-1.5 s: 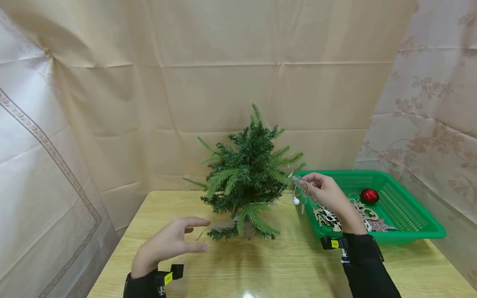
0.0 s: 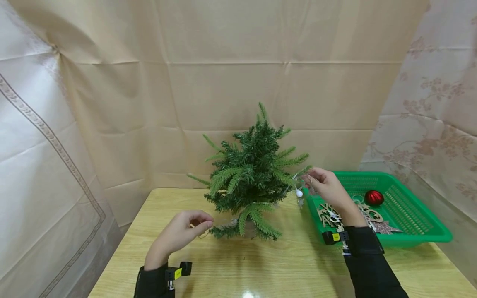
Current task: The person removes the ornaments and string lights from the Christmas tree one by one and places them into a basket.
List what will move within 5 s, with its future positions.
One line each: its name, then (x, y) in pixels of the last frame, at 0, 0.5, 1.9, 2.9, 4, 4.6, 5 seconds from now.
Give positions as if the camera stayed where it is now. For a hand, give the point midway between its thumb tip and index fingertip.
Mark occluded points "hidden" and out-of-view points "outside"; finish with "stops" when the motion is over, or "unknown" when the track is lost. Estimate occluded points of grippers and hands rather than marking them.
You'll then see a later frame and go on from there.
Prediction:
string lights with clear battery box: (301, 186) (315, 180) (297, 233) (280, 254) (272, 264) (274, 264) (296, 256)
left hand: (214, 223) (212, 219) (238, 225) (289, 215) (267, 211) (257, 209) (259, 220)
right hand: (303, 178) (321, 169) (303, 219) (277, 242) (267, 251) (280, 255) (304, 243)

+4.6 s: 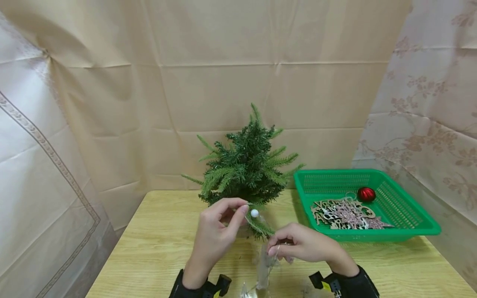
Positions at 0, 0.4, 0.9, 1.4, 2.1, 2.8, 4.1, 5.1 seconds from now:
string lights with clear battery box: (266, 261) (288, 253) (317, 229) (337, 191) (344, 169) (336, 192) (329, 212) (326, 211)
left hand: (249, 208) (251, 218) (250, 222) (251, 223) stops
right hand: (272, 253) (296, 240) (329, 206) (347, 169) (358, 141) (339, 172) (334, 208) (339, 230)

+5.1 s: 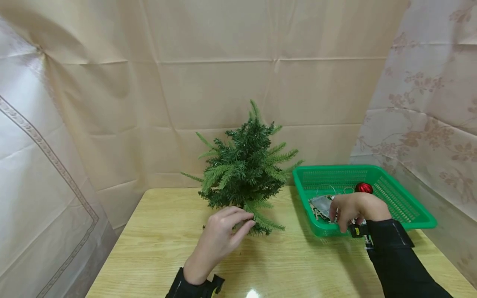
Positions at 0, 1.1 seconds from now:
right hand: (338, 225) (322, 210)

